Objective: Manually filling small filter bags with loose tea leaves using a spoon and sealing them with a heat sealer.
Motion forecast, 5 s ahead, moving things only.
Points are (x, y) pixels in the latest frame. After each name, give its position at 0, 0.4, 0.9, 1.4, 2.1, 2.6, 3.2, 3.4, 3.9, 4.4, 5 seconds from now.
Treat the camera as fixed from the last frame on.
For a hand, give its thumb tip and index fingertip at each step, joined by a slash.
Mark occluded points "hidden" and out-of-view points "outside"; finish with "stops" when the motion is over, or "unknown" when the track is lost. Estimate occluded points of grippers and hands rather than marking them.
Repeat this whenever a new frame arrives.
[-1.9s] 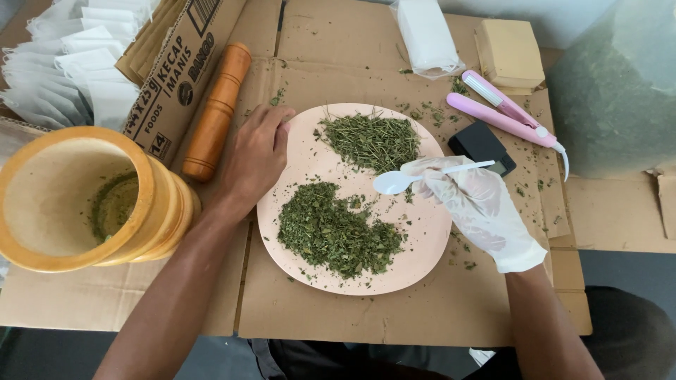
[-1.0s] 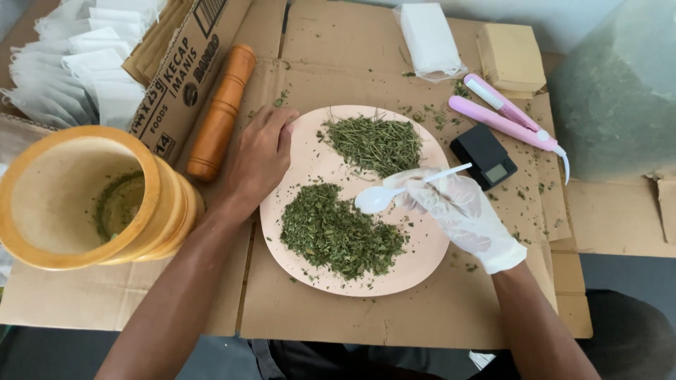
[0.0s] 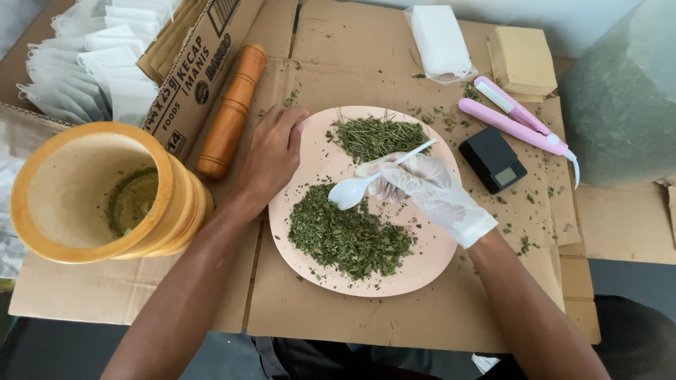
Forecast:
white plastic spoon: (377, 175) (379, 171) (376, 174) (374, 175) (414, 166) (423, 173) (455, 202) (456, 212) (456, 229) (423, 239) (418, 235)
right hand: (386, 167)/(372, 166) (386, 163)/(377, 162) (384, 167)/(376, 168) (380, 166)/(372, 175) (413, 168)/(399, 164) (427, 172)/(413, 164) (460, 202)/(444, 194) (465, 214)/(447, 208) (458, 226)/(447, 227) (430, 227)/(422, 243) (421, 225)/(418, 246)

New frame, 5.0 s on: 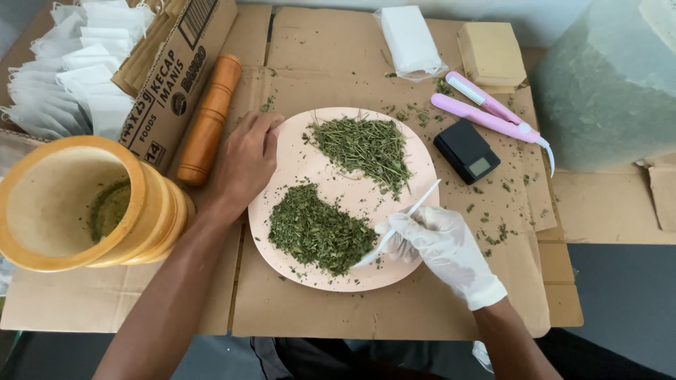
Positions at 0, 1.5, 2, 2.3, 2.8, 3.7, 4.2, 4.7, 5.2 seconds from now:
small white filter bag: hidden hidden hidden hidden hidden hidden hidden (457, 63) (363, 142)
left hand: (273, 132)/(282, 123) (264, 128)/(266, 112) (285, 134)/(287, 121) (278, 132)/(281, 115) (417, 71)/(419, 53) (418, 54)/(420, 50) (426, 73)/(444, 39) (427, 94)/(438, 49) (361, 137)/(360, 137)
right hand: (394, 219)/(392, 240) (454, 201)/(456, 203) (458, 213)/(458, 212) (480, 201)/(477, 197) (444, 103)/(440, 87) (429, 72)/(431, 41) (434, 63)/(437, 61) (478, 63)/(475, 57) (397, 140)/(398, 131)

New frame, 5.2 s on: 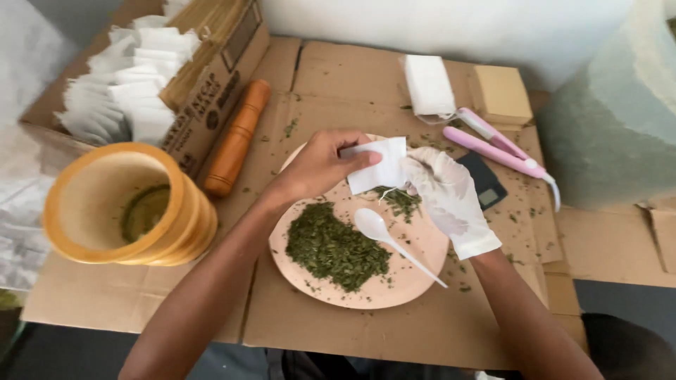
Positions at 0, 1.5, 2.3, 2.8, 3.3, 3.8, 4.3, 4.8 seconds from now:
small white filter bag: (376, 165) (337, 196) (333, 190) (332, 192) (335, 196) (344, 201) (350, 210) (355, 218)
left hand: (375, 160)/(374, 160) (352, 199)/(357, 194) (343, 188)/(353, 180) (341, 192)/(353, 184) (345, 194)/(359, 183) (347, 196)/(361, 192) (354, 210)/(368, 202) (359, 216)/(370, 208)
right hand: (408, 164)/(409, 156) (375, 204)/(372, 206) (369, 199)/(369, 175) (363, 224)/(360, 185) (365, 220)/(361, 194) (345, 221)/(357, 190) (345, 229)/(342, 201) (347, 227)/(343, 198)

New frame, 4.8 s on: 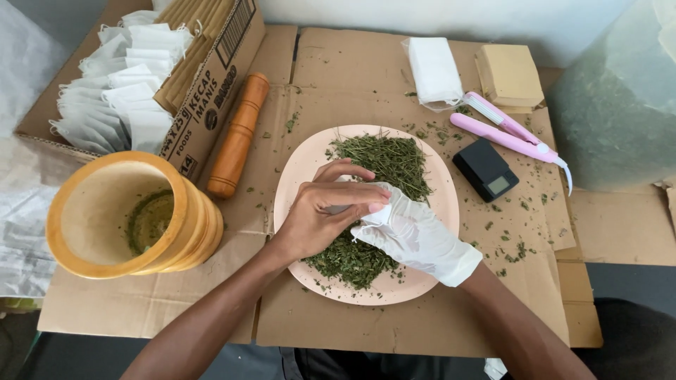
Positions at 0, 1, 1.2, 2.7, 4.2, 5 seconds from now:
small white filter bag: (370, 211) (376, 211) (371, 212) (379, 229) (344, 178) (354, 186)
left hand: (374, 208)/(386, 200) (388, 226)/(393, 192) (381, 229)/(383, 186) (373, 228)/(403, 205) (359, 180)/(369, 171) (377, 188)/(383, 178)
right hand: (361, 220)/(356, 191) (366, 214)/(358, 179) (364, 214)/(356, 178) (394, 193)/(389, 149) (352, 213)/(368, 150) (364, 210)/(383, 151)

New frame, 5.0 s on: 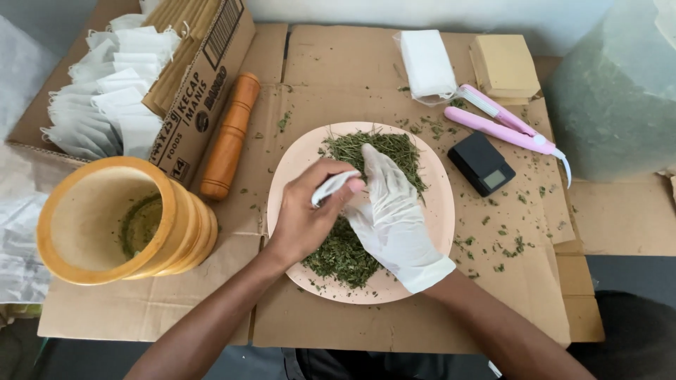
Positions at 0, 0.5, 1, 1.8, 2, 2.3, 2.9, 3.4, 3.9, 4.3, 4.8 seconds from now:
white plastic spoon: hidden hidden hidden (387, 241) (387, 241) (387, 241) (387, 241) (386, 240) (385, 239) (380, 214) (362, 201)
small white filter bag: (334, 187) (364, 241) (372, 246) (322, 189) (337, 203) (346, 215) (349, 214) (354, 220) (320, 185) (306, 177) (307, 181)
left hand: (357, 187)/(363, 177) (366, 226)/(388, 216) (367, 238)/(394, 225) (344, 204)/(337, 152) (360, 231)/(352, 170) (363, 254)/(361, 182) (365, 245)/(362, 182) (368, 240)/(365, 189) (332, 195)/(327, 160) (319, 187)/(313, 148) (324, 190)/(316, 153)
right hand: (349, 209)/(364, 148) (379, 198)/(388, 152) (417, 209)/(411, 180) (378, 193)/(381, 186) (359, 213)/(358, 204) (366, 212)/(357, 206) (368, 211)/(362, 205) (359, 217)/(360, 206) (386, 254)/(406, 247) (388, 221)/(396, 221) (368, 209)/(347, 203)

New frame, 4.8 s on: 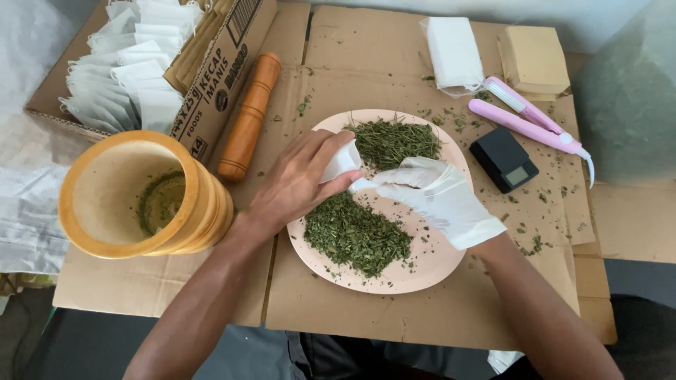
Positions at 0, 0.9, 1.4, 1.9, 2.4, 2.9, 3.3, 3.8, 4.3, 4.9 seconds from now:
white plastic spoon: (399, 187) (442, 175) (418, 168) (389, 163) (426, 143) (419, 174) (414, 173) (443, 152) (363, 166) (442, 146)
small white filter bag: (341, 161) (350, 167) (360, 176) (362, 174) (349, 168) (344, 164) (347, 167) (352, 171) (349, 172) (343, 164)
left hand: (358, 173)/(353, 133) (367, 190)/(357, 141) (374, 199)/(368, 151) (377, 192)/(373, 148) (363, 181)/(367, 136) (363, 192)/(359, 133) (366, 191)/(364, 140) (370, 194)/(366, 143) (369, 191)/(364, 141) (364, 178)/(359, 123)
right hand: (399, 196)/(379, 188) (486, 182)/(467, 164) (483, 160)/(482, 87) (402, 167)/(387, 149) (458, 127)/(438, 132) (441, 152)/(426, 165) (444, 152)/(424, 162) (484, 132)/(458, 139) (371, 175)/(362, 160) (479, 135)/(455, 140)

